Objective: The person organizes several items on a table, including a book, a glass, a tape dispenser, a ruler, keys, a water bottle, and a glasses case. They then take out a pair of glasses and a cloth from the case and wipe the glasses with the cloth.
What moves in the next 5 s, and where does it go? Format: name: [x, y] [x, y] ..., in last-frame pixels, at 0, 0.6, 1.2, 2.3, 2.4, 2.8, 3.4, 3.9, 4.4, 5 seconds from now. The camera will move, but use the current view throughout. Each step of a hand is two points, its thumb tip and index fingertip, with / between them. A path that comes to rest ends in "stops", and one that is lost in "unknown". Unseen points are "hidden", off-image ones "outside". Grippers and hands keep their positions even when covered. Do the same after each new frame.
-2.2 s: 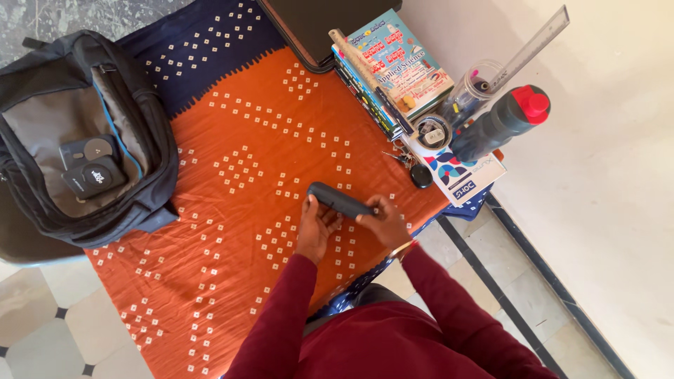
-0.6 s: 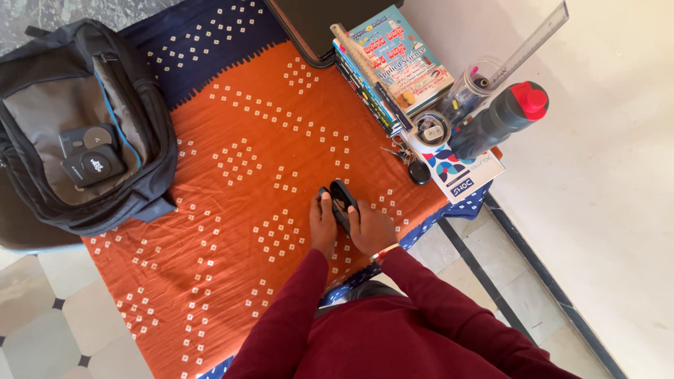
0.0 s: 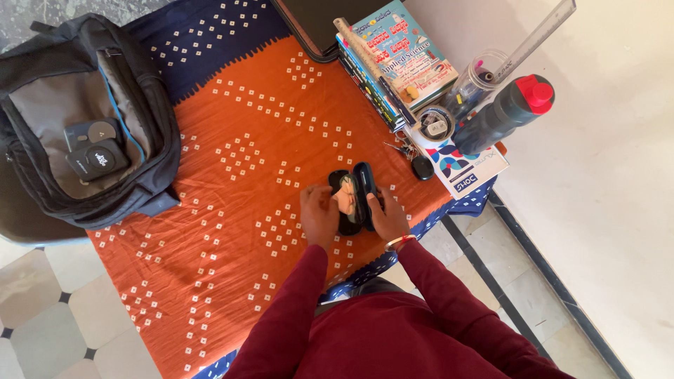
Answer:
thin-framed eyeglasses: [343, 200] [347, 194] [344, 195] [338, 202] [331, 203] [334, 205] [309, 198] [286, 191] [288, 186] [309, 185]
peach cleaning cloth: [345, 196] [345, 196] [345, 196] [345, 196] [345, 196] [345, 196] [345, 196] [346, 194] [350, 192] [325, 194]
left hand: [334, 198]/[327, 188] [356, 195]/[346, 202] [350, 192]/[346, 197] [335, 199]/[333, 204] [329, 202]/[325, 208] [331, 204]/[326, 211] [306, 193]/[307, 200] [286, 192]/[292, 195] [281, 193]/[293, 184] [307, 198]/[320, 187]
right hand: [369, 195]/[373, 188] [371, 196]/[382, 175] [363, 191]/[363, 190] [367, 209]/[365, 210] [370, 203]/[369, 204] [376, 186]/[370, 168] [353, 236]/[354, 228] [354, 192]/[352, 187] [351, 193]/[356, 193] [332, 197]/[329, 198]

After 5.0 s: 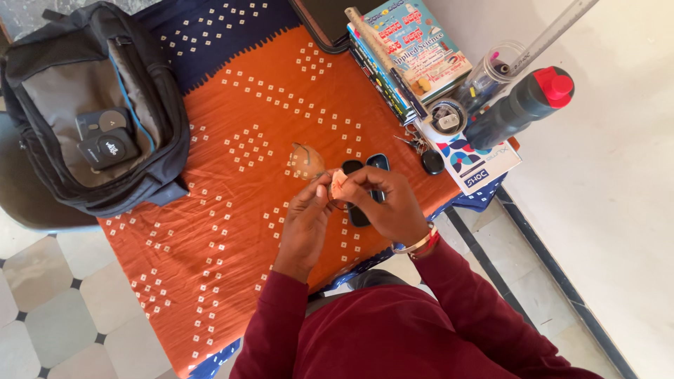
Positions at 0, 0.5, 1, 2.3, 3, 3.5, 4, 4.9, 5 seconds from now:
thin-framed eyeglasses: [321, 176] [317, 204] [306, 209] [304, 190] [321, 190] [325, 192] [330, 196] stops
peach cleaning cloth: [339, 184] [342, 214] [333, 217] [375, 210] [377, 194] [344, 189] [351, 210] stops
left hand: [320, 189]/[333, 178] [322, 205]/[332, 202] [313, 210]/[317, 210] [309, 193]/[312, 183] [326, 191]/[328, 183] [332, 194]/[336, 189] [342, 202]/[338, 200] [341, 202]/[336, 196] [344, 210]/[338, 202]
right hand: [346, 188]/[342, 189] [345, 213]/[353, 197] [337, 218]/[340, 211] [376, 209]/[378, 201] [394, 182]/[385, 169] [359, 191]/[347, 187] [344, 206]/[349, 209] [347, 204]/[337, 206] [347, 218]/[345, 216]

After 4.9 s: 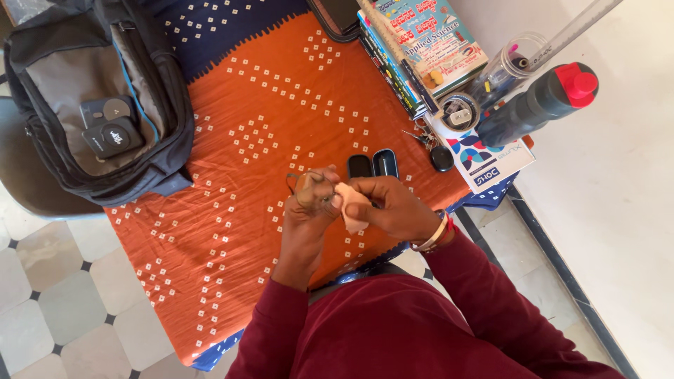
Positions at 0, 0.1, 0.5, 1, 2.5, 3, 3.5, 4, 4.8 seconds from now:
thin-framed eyeglasses: [333, 196] [330, 198] [331, 200] [307, 193] [308, 194] [310, 206] [301, 196] [305, 209] [327, 208]
peach cleaning cloth: [353, 206] [350, 209] [352, 205] [384, 204] [352, 232] [317, 201] [299, 216] [317, 205] [340, 195]
left hand: [342, 202]/[337, 195] [345, 209]/[339, 201] [343, 206]/[343, 202] [315, 193]/[313, 190] [322, 192]/[315, 187] [339, 203]/[327, 189] [314, 201]/[310, 185] [325, 199]/[317, 188] [346, 199]/[335, 192]
right hand: [348, 204]/[338, 205] [348, 218]/[346, 215] [361, 188]/[343, 206] [403, 189]/[393, 180] [366, 230]/[345, 216] [323, 247]/[319, 218] [312, 333]/[294, 224] [329, 254]/[309, 201] [338, 210]/[339, 203]

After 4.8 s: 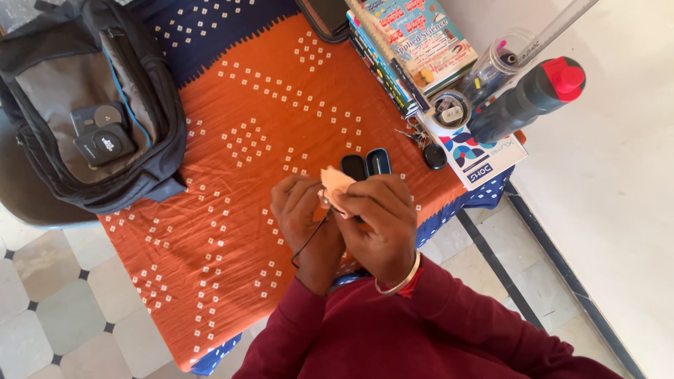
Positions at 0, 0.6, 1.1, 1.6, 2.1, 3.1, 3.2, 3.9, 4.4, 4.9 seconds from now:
thin-framed eyeglasses: [324, 202] [327, 206] [330, 205] [327, 208] [324, 206] [336, 219] [334, 219] [335, 211] [354, 221] [338, 217]
peach cleaning cloth: [337, 188] [340, 195] [338, 196] [342, 202] [342, 204] [345, 205] [343, 204] [340, 201] [360, 205] [384, 196]
left hand: [344, 192]/[332, 186] [344, 195]/[333, 189] [348, 199]/[336, 190] [341, 201]/[330, 194] [336, 198]/[326, 197] [346, 206]/[339, 206] [344, 207]/[339, 207] [331, 205]/[326, 201] [356, 226]/[353, 221] [331, 223]/[333, 223]
right hand: [336, 203]/[336, 195] [334, 207]/[347, 207] [335, 210]/[344, 204] [333, 206]/[343, 201] [329, 202]/[339, 199] [337, 197]/[344, 203] [332, 197]/[343, 203] [346, 206]/[335, 198] [355, 199]/[349, 209] [386, 188]/[377, 187]

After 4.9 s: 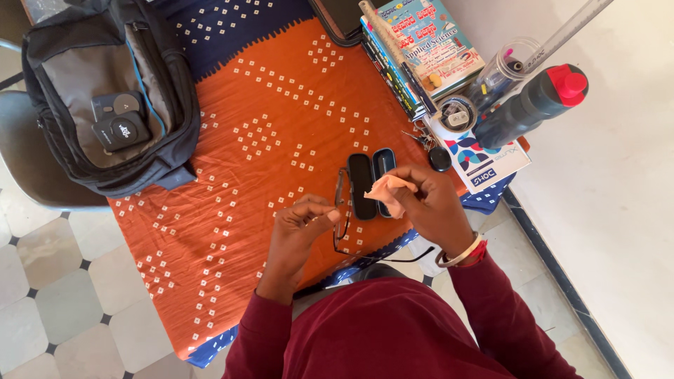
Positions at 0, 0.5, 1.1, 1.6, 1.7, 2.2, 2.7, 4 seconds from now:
thin-framed eyeglasses: [342, 213] [343, 209] [343, 212] [346, 212] [345, 210] [331, 208] [304, 200] [296, 197]
peach cleaning cloth: [389, 194] [360, 225] [358, 200] [348, 210] [352, 212] [354, 206] [328, 205] [314, 204]
left hand: [336, 218]/[337, 218] [342, 213]/[341, 209] [344, 219]/[342, 216] [345, 223]/[342, 215] [345, 223]/[341, 215] [330, 219]/[327, 217] [304, 209]/[302, 210] [296, 202]/[300, 203]
right hand: [391, 185]/[382, 185] [359, 217]/[351, 217] [361, 194]/[357, 192] [356, 205]/[353, 193] [357, 205]/[358, 192] [362, 196]/[358, 185] [356, 186]/[332, 179] [330, 195]/[315, 190]

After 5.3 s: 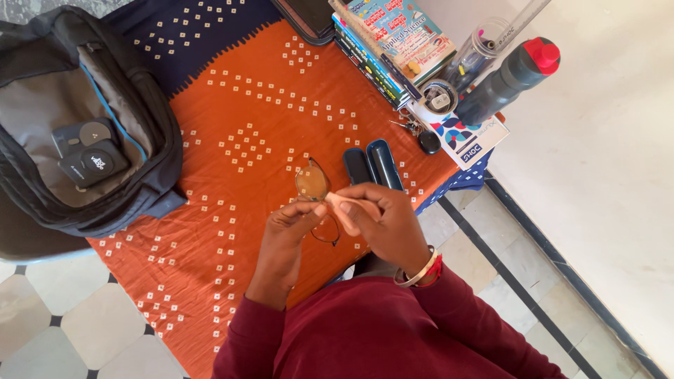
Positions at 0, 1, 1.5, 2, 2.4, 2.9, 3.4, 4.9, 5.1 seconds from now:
thin-framed eyeglasses: [319, 202] [332, 215] [336, 209] [346, 211] [339, 212] [339, 212] [339, 211] [328, 210] [327, 210]
peach cleaning cloth: [351, 212] [344, 188] [359, 191] [348, 188] [337, 191] [328, 184] [336, 183] [344, 199] [354, 201]
left hand: [321, 211]/[325, 211] [343, 223]/[337, 221] [336, 215]/[333, 215] [349, 219]/[345, 217] [347, 218]/[343, 219] [347, 219]/[342, 220] [345, 217]/[340, 220] [337, 216]/[330, 219] [337, 216]/[329, 221]
right hand: [344, 203]/[337, 198] [338, 206]/[330, 194] [371, 205]/[363, 204] [373, 194]/[364, 180] [369, 203]/[367, 191] [437, 180]/[360, 185] [450, 181]/[368, 182] [388, 207]/[372, 193] [379, 202]/[381, 185]

